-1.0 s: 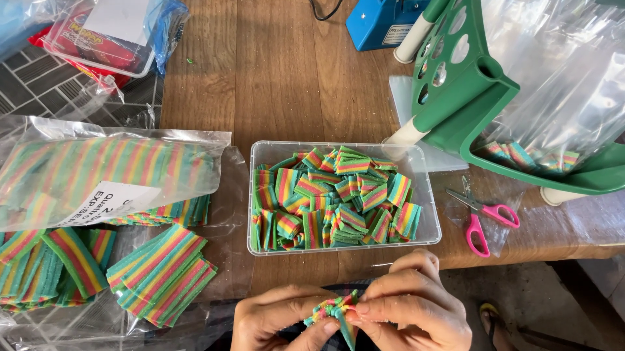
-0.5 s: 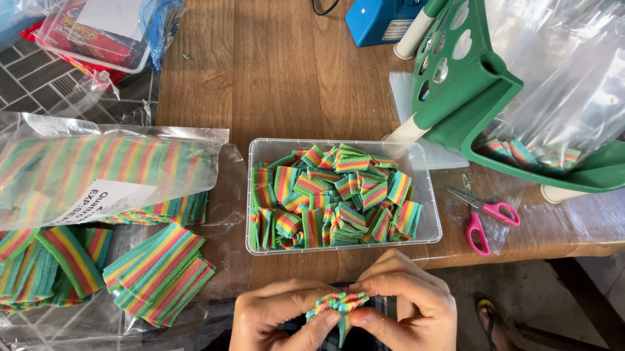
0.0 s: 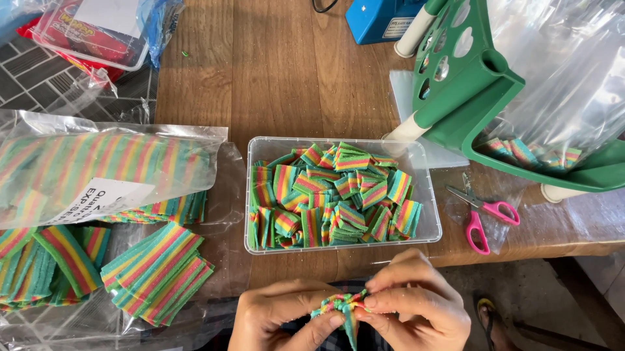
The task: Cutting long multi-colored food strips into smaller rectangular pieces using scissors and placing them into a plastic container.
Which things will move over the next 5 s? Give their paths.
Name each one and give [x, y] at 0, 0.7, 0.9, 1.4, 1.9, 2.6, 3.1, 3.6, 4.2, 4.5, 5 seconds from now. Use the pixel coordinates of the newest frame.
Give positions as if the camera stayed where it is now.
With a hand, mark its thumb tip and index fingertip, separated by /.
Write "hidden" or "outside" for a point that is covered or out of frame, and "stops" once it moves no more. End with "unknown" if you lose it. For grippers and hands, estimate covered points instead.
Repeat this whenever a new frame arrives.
small bunch of rainbow candy strips: [342, 306] [345, 303] [350, 296] [349, 299] [351, 297] [357, 299] [358, 301] [346, 310] [367, 331] [369, 327] [351, 339]
left hand: [344, 316]/[349, 303] [345, 307]/[346, 301] [343, 301]/[353, 288] [334, 292]/[356, 265] [335, 294]/[332, 286] [339, 303]/[346, 299] [335, 299]/[346, 298] [339, 302]/[337, 292] [347, 326]/[349, 317] [340, 331]/[354, 318] [318, 332]/[342, 334]
right hand: [356, 309]/[369, 301] [357, 307]/[360, 291] [369, 296]/[369, 287] [361, 304]/[361, 295] [363, 304]/[366, 289] [362, 301]/[368, 299] [359, 298]/[370, 271] [391, 344]/[379, 306] [376, 329]/[385, 291] [372, 328]/[386, 293] [350, 332]/[341, 321]

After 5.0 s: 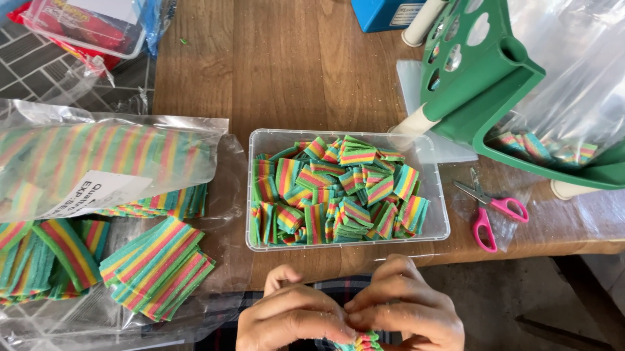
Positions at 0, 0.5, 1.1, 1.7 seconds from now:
small bunch of rainbow candy strips: [363, 341] [337, 328] stops
fanned stack of rainbow candy strips: [152, 255] [156, 250] [168, 242] [171, 235]
left hand: [331, 335]/[354, 336] [159, 241]/[156, 221] [182, 241]/[178, 225] [174, 242]/[190, 224]
right hand: [363, 334]/[351, 321] [338, 330]/[336, 317] [339, 329]/[332, 310] [341, 328]/[336, 309]

